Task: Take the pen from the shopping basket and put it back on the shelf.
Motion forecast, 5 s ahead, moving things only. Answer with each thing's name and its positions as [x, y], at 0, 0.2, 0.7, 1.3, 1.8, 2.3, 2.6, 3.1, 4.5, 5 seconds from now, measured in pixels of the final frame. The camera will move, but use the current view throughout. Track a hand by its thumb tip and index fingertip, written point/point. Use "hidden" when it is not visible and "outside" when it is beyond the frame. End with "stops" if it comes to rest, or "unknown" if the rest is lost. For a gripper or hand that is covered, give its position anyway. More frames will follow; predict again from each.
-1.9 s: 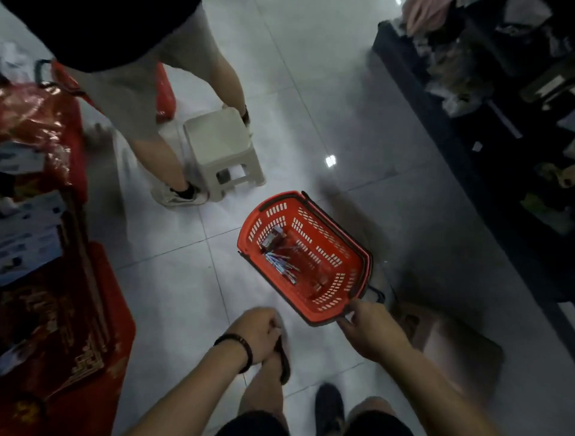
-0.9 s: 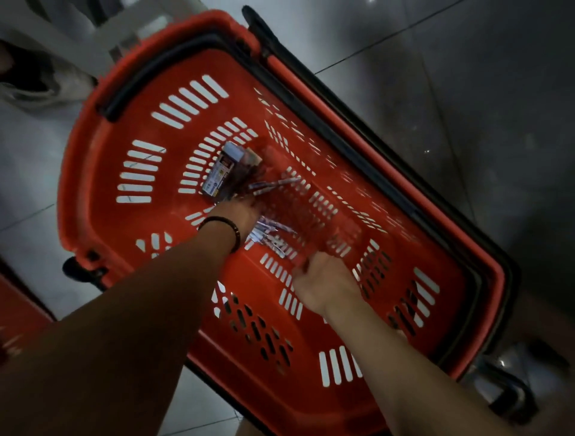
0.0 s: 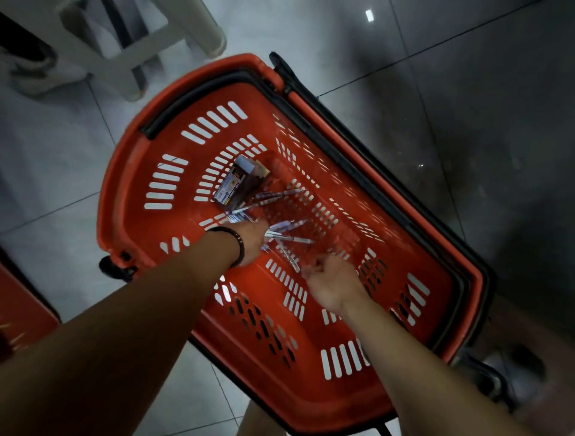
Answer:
left hand: [262, 240]/[263, 233] [272, 251]/[275, 246] unknown

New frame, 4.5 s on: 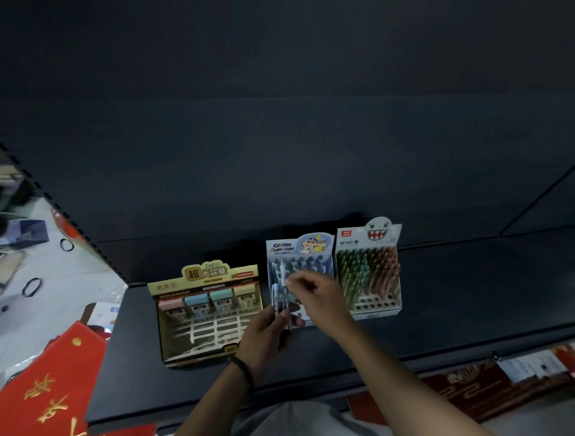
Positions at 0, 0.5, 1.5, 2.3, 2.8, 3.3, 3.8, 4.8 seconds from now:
lavender pen: [284, 280] [308, 274] [321, 272] hidden hidden hidden hidden hidden
light blue pen: [275, 298] [273, 269] [289, 295] [309, 280] [331, 275] [327, 269] hidden hidden
left hand: [285, 311]/[294, 313] [293, 279]/[298, 281] [289, 315]/[296, 305] [306, 305]/[306, 293] [318, 318]/[314, 294] [322, 346]/[316, 310] [320, 342]/[316, 310] outside
right hand: [290, 281]/[287, 286] [320, 282]/[313, 277] [327, 264]/[329, 262] [318, 271]/[316, 262] [340, 264]/[341, 247] [331, 269]/[329, 257] [321, 269]/[316, 264] outside

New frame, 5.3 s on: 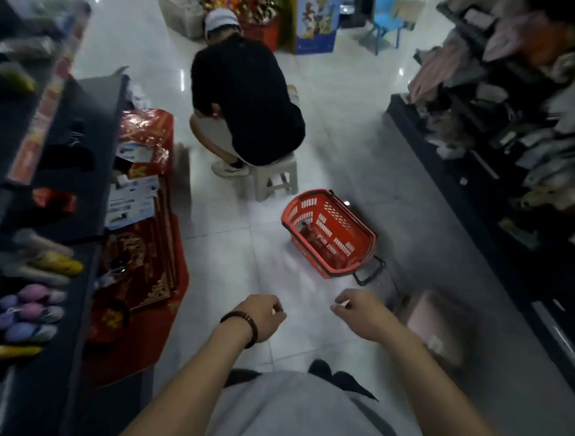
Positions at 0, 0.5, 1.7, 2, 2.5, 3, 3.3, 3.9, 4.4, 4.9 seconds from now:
light blue pen: hidden hidden hidden hidden hidden [333, 226] [345, 180] [341, 156] [244, 269] outside
mint green pen: hidden hidden hidden hidden hidden [328, 221] [337, 177] [299, 165] [186, 305] outside
lavender pen: hidden hidden hidden hidden hidden [326, 221] [334, 178] [297, 168] [185, 313] outside
left hand: [285, 312]/[281, 315] [337, 252]/[337, 258] [309, 253]/[306, 255] [308, 255]/[308, 255] [308, 259]/[307, 258] [333, 226]/[338, 228] [342, 182]/[348, 183] [313, 175]/[319, 178] [222, 291]/[232, 289] outside
right hand: [330, 307]/[336, 307] [383, 246]/[383, 250] [335, 254]/[334, 257] [338, 255]/[338, 257] [337, 256]/[335, 259] [343, 220]/[343, 220] [345, 174]/[343, 175] [335, 149]/[331, 152] [253, 263]/[248, 264] outside

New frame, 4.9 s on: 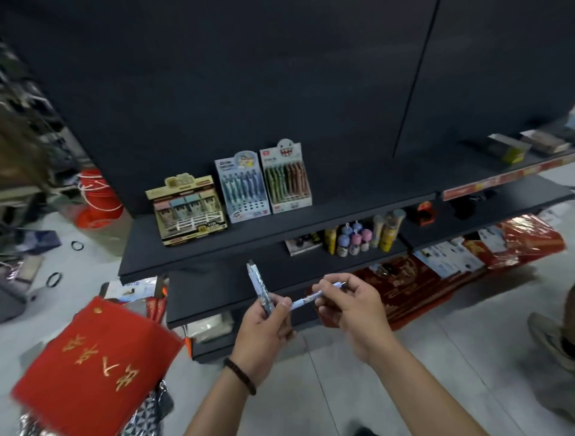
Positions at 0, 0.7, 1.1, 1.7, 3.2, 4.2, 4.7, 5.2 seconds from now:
light blue pen: [314, 296] [256, 192] [254, 169] [248, 172] hidden hidden hidden hidden
mint green pen: [261, 286] [232, 201] [226, 197] [226, 192] [232, 174] [229, 179] hidden hidden
lavender pen: [256, 288] [230, 203] [222, 199] [221, 193] [220, 191] [211, 194] [211, 187] [228, 169]
left hand: [289, 302]/[286, 308] [242, 209]/[246, 211] [231, 209]/[235, 209] [224, 203]/[229, 201] [226, 198]/[230, 195] [212, 194]/[216, 196] [213, 186]/[212, 187] [218, 196]/[213, 191]
right hand: [320, 286]/[323, 284] [263, 177]/[264, 172] [261, 159]/[260, 156] [254, 167]/[253, 168] [236, 166]/[236, 157] [230, 174]/[229, 172] [226, 185]/[224, 186] [237, 163]/[238, 160]

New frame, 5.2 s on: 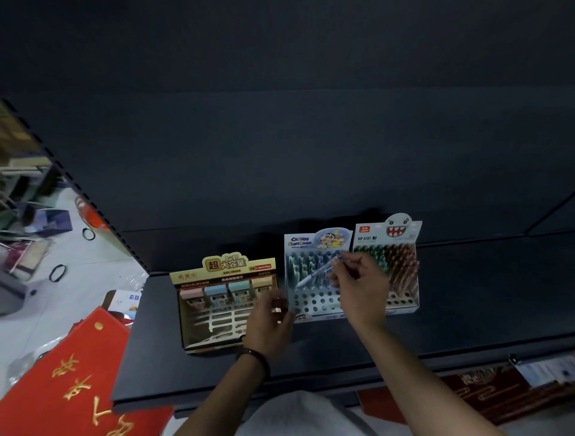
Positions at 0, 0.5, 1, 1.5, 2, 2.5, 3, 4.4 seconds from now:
lavender pen: [318, 271] [330, 275] hidden hidden hidden hidden hidden hidden
left hand: [292, 309]/[286, 299] [310, 339]/[305, 309] [310, 341]/[305, 316] [329, 341]/[327, 333] outside outside outside outside
right hand: [336, 263]/[338, 260] [333, 272]/[334, 270] [326, 277]/[329, 284] [347, 304]/[345, 306] outside unknown

